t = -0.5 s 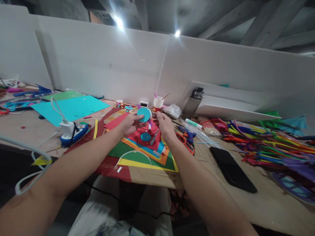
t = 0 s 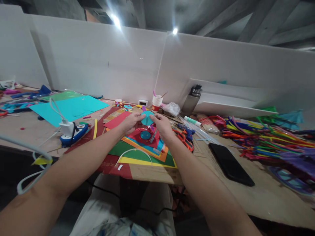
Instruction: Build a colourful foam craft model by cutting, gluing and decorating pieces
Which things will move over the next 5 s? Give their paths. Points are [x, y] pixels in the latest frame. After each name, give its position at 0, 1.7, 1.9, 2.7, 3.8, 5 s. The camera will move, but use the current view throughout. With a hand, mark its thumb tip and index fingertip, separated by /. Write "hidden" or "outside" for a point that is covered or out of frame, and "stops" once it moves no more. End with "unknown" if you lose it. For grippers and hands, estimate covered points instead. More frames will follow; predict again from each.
turquoise foam drum body with purple stick: [147, 120] hidden [131, 113] [136, 113] [141, 112] [145, 116]
ribbed turquoise foam disc: [147, 118] hidden [141, 133] stops
blue hot glue gun: [188, 132] [188, 132] [188, 132] hidden [163, 116] [165, 114]

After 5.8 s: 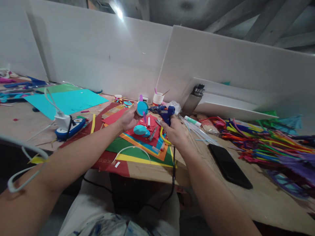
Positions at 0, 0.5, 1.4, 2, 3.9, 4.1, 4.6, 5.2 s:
turquoise foam drum body with purple stick: [142, 108] [142, 107] [144, 113] [144, 114] [143, 113] [144, 114] [144, 114] [140, 110]
blue hot glue gun: [165, 113] [165, 113] [162, 112] [160, 113] [159, 114] [160, 113] [164, 112] [166, 111]
left hand: [137, 102]/[145, 102] [137, 100]/[144, 102] [138, 103]/[149, 111] [138, 103]/[151, 108] [138, 103]/[150, 107] [138, 103]/[150, 109] [138, 102]/[150, 112] [135, 99]/[144, 109]
right hand: [161, 120]/[161, 112] [160, 121]/[160, 112] [157, 119]/[156, 111] [155, 121]/[154, 114] [155, 122]/[153, 115] [155, 121]/[154, 115] [159, 119]/[157, 113] [161, 119]/[161, 112]

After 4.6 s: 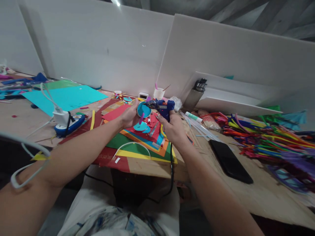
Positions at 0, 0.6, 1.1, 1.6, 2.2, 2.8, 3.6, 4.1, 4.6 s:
turquoise foam drum body with purple stick: [144, 110] [140, 106] [138, 105] [137, 103] [135, 101] [144, 108] [146, 109] stops
ribbed turquoise foam disc: [140, 127] [140, 127] [140, 127] [140, 127] [139, 127] [149, 108] [149, 110] stops
blue hot glue gun: [164, 107] [166, 106] [178, 117] [186, 125] [188, 127] stops
left hand: [138, 98]/[150, 108] [134, 94]/[144, 105] [131, 94]/[143, 99] [129, 92]/[142, 98] [128, 91]/[137, 97] [140, 99]/[148, 104] [144, 102]/[153, 105] [144, 101]/[153, 106] [146, 102]/[153, 106]

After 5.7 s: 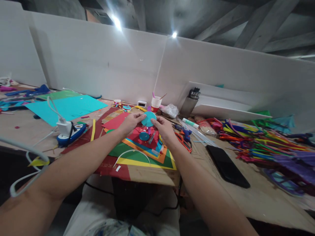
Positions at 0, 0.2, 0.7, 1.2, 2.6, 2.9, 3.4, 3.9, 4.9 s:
left hand: [148, 114]/[147, 119] [149, 117]/[148, 120] [151, 121]/[149, 117] [151, 120]/[149, 118] [146, 119]/[144, 119] [148, 122]/[146, 122] [146, 115]/[146, 122] [145, 116]/[145, 122] [147, 118]/[146, 123]

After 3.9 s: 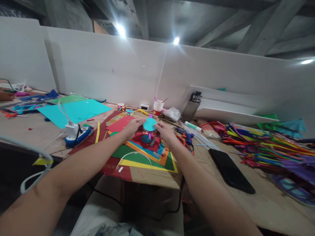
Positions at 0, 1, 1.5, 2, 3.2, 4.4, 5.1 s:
left hand: [148, 119]/[148, 124] [149, 121]/[148, 126] [149, 120]/[146, 126] [150, 122]/[149, 125] [148, 120]/[147, 124] [148, 120]/[148, 124] [153, 127]/[150, 123]

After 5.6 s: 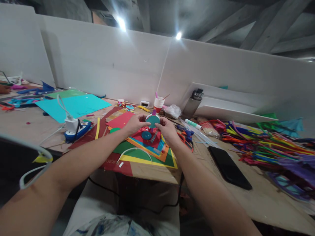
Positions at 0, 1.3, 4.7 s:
left hand: [153, 124]/[151, 120] [151, 118]/[150, 120] [161, 127]/[160, 128]
right hand: [154, 123]/[155, 121] [151, 122]/[153, 122] [96, 135]/[95, 135]

